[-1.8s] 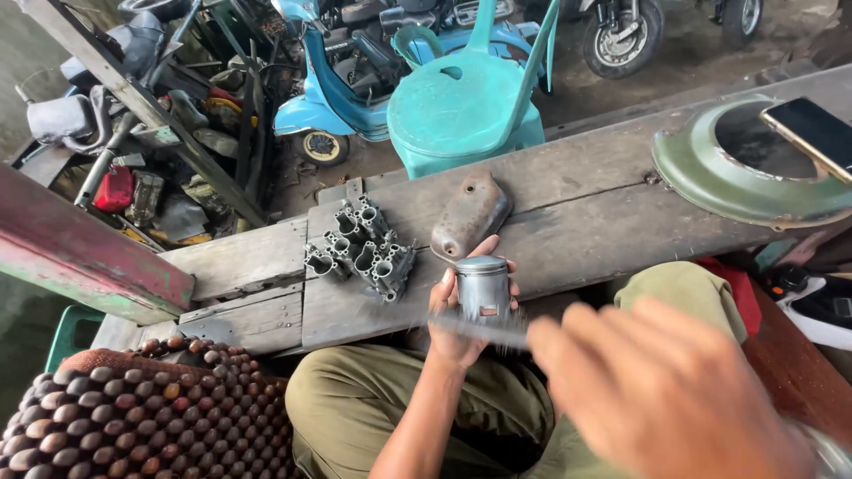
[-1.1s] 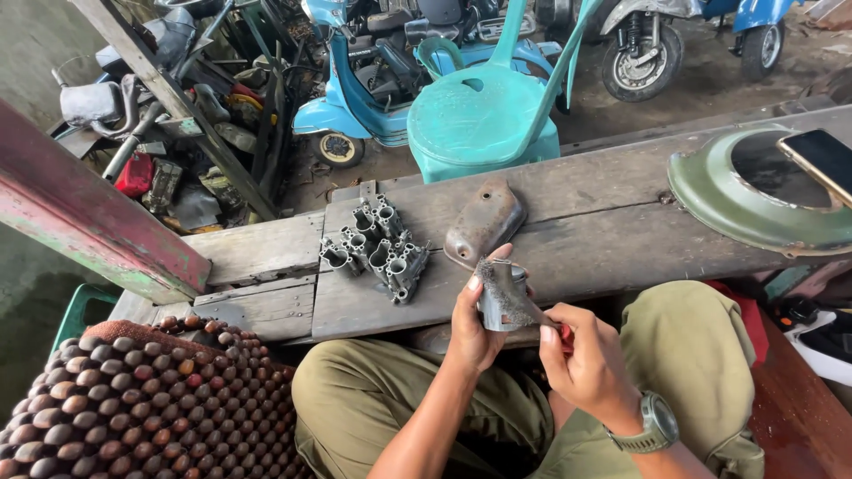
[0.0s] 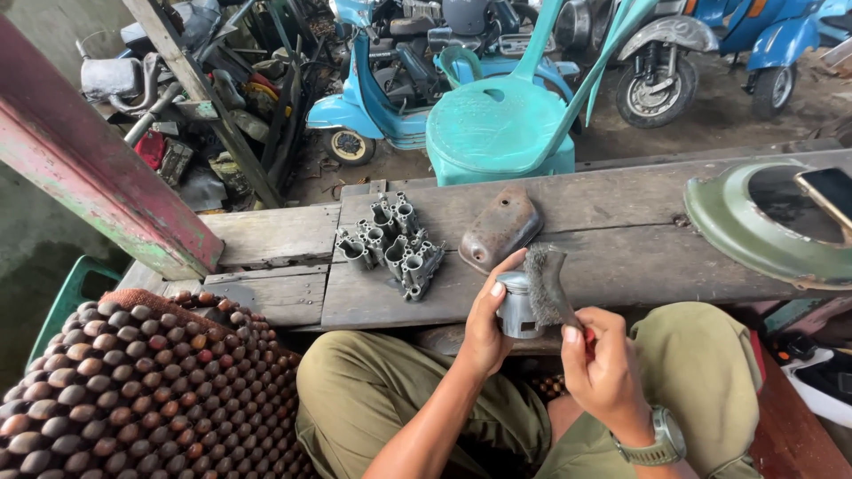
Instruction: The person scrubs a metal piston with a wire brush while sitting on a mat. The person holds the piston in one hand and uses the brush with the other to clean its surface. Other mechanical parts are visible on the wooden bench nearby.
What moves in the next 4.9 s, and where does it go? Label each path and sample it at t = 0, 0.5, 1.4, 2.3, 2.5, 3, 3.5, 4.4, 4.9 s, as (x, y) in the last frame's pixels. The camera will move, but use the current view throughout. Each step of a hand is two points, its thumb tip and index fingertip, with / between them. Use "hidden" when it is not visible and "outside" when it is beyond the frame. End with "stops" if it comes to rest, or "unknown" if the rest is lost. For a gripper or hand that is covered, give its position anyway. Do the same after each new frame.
wire brush: (559, 301) (574, 289) (576, 293) (608, 289) (598, 289) (593, 292) (605, 299) (564, 329) (553, 340)
left hand: (500, 285)/(525, 253) (505, 288)/(522, 253) (511, 296)/(527, 257) (485, 293)/(528, 262) (484, 297)/(523, 267) (488, 296)/(528, 264) (498, 292)/(525, 254) (493, 306)/(522, 267) (493, 306)/(512, 272)
right hand: (573, 331)/(581, 314) (578, 330)/(586, 316) (580, 331)/(589, 320) (619, 307)/(617, 303) (617, 310)/(615, 305) (619, 308)/(617, 304) (634, 308)/(633, 305) (591, 341)/(598, 329) (583, 341)/(590, 330)

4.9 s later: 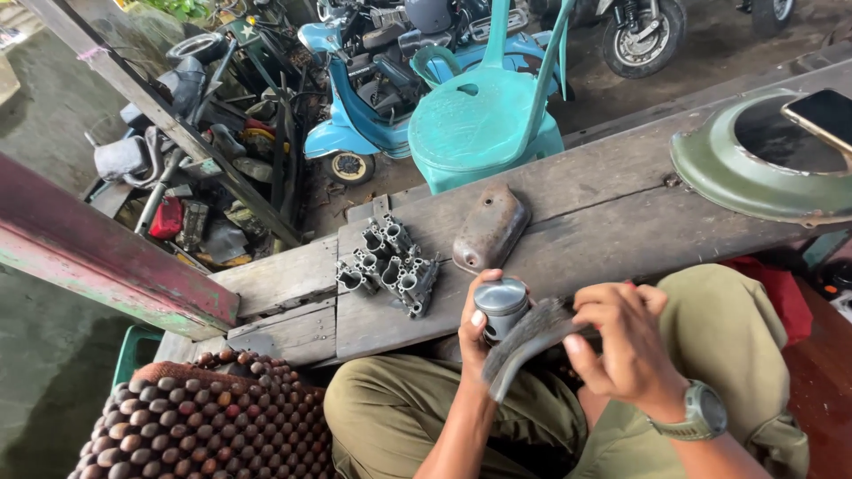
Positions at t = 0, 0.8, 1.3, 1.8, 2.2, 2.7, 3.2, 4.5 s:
silver metal piston: (505, 310) (514, 365) (537, 352) (557, 324) (539, 285) (535, 302) (521, 312) (516, 315)
wire brush: (546, 338) (554, 386) (571, 386) (592, 360) (595, 298) (582, 313) (573, 324) (571, 322)
left hand: (482, 316)/(498, 276) (489, 365)/(501, 315) (512, 354)/(519, 307) (521, 311)/(544, 278) (506, 278)/(532, 236) (503, 290)/(533, 255) (480, 298)/(521, 263) (476, 303)/(515, 267)
right hand: (575, 334)/(581, 321) (592, 386)/(600, 372) (612, 381)/(617, 369) (637, 357)/(641, 346) (635, 303)/(643, 295) (611, 320)/(620, 311) (605, 326)/(615, 315) (603, 329)/(613, 318)

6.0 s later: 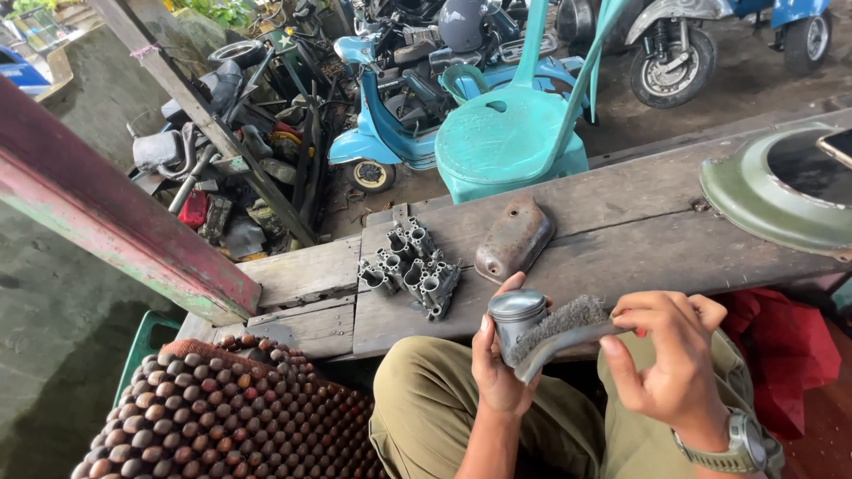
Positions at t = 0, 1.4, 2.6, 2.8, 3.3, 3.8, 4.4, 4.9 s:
wire brush: (576, 335) (562, 363) (568, 348) (568, 351) (557, 370) (568, 347) (559, 362) (563, 361)
right hand: (606, 342)/(618, 334) (599, 359)/(609, 349) (599, 353)/(609, 344) (600, 353)/(610, 345) (590, 364)/(598, 353) (599, 352)/(609, 343) (593, 359)/(604, 347) (597, 361)/(606, 351)

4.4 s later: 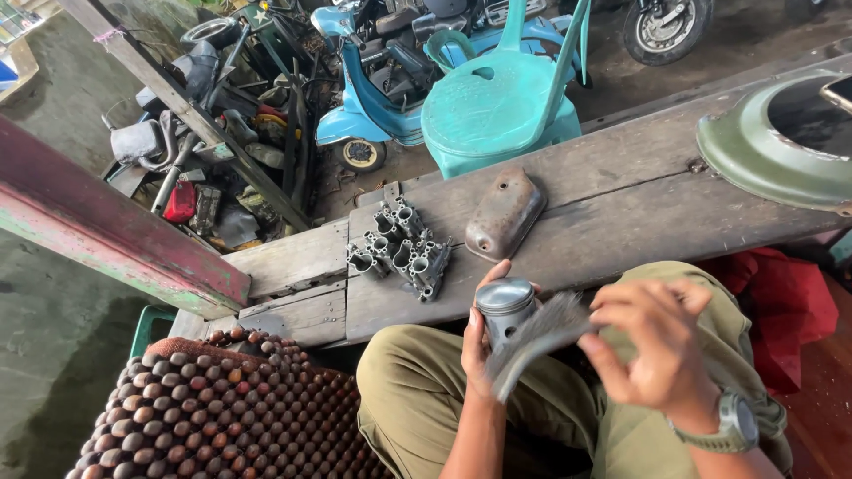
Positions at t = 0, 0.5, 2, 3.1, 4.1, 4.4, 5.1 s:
wire brush: (552, 339) (556, 338) (571, 318) (557, 339) (556, 343) (561, 333) (559, 335)
right hand: (587, 335)/(599, 322) (591, 337)/(601, 326) (600, 322)/(611, 315) (591, 336)/(599, 327) stops

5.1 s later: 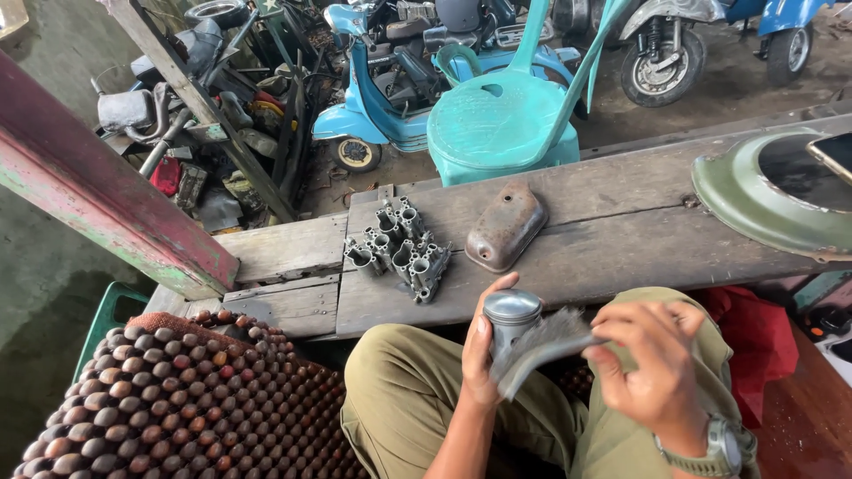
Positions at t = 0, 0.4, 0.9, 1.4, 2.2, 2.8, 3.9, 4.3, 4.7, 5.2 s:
silver metal piston: (514, 323) (519, 324) (510, 326) (516, 322) (512, 324) (515, 321) (505, 320) (514, 321) (518, 321) (491, 305)
wire brush: (559, 346) (548, 367) (569, 334) (548, 360) (575, 327) (549, 344) (593, 308) (560, 327) (530, 353) (585, 320)
left hand: (482, 318)/(514, 278) (486, 320)/(516, 278) (480, 318)/(510, 276) (487, 319)/(511, 275) (478, 314)/(507, 275) (481, 313)/(511, 273) (475, 308)/(495, 270) (487, 317)/(498, 276) (486, 317)/(500, 278) (462, 306)/(469, 267)
right hand: (589, 348)/(596, 338) (581, 357)/(592, 348) (598, 336)/(608, 333) (583, 349)/(598, 346) (607, 326)/(620, 330) (589, 336)/(604, 337) (627, 314)/(640, 318) (590, 330)/(602, 334) (569, 338)/(582, 340) (608, 328)/(623, 324)

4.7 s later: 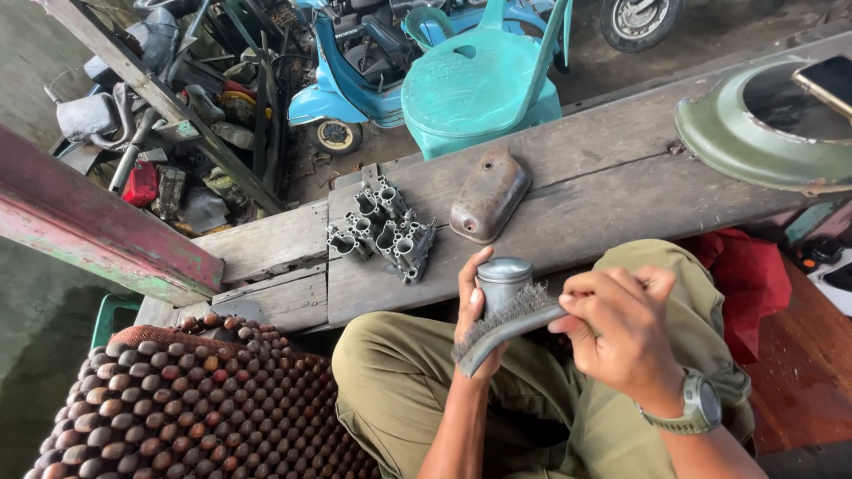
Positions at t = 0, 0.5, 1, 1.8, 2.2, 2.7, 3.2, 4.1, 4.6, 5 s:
silver metal piston: (506, 291) (477, 279) (490, 288) (495, 292) (493, 292) (493, 288) (488, 283) (475, 289) stops
wire brush: (519, 323) (571, 284) (511, 343) (522, 328) (516, 325) (508, 335) (526, 243) (479, 303) (479, 310) (560, 233)
left hand: (473, 292)/(485, 250) (448, 283)/(452, 243) (454, 285)/(465, 251) (458, 281)/(475, 251) (459, 282)/(477, 251) (461, 279)/(477, 248) (455, 271)/(471, 240) (441, 279)/(457, 248) stops
right hand: (556, 305)/(570, 304) (594, 290)/(610, 284) (540, 317)/(558, 320) (550, 310)/(565, 320) (571, 290)/(565, 314) (558, 291)/(558, 315) (560, 248)/(562, 237) (516, 302)/(532, 307) (519, 315)/(535, 310) (579, 273)/(585, 268)

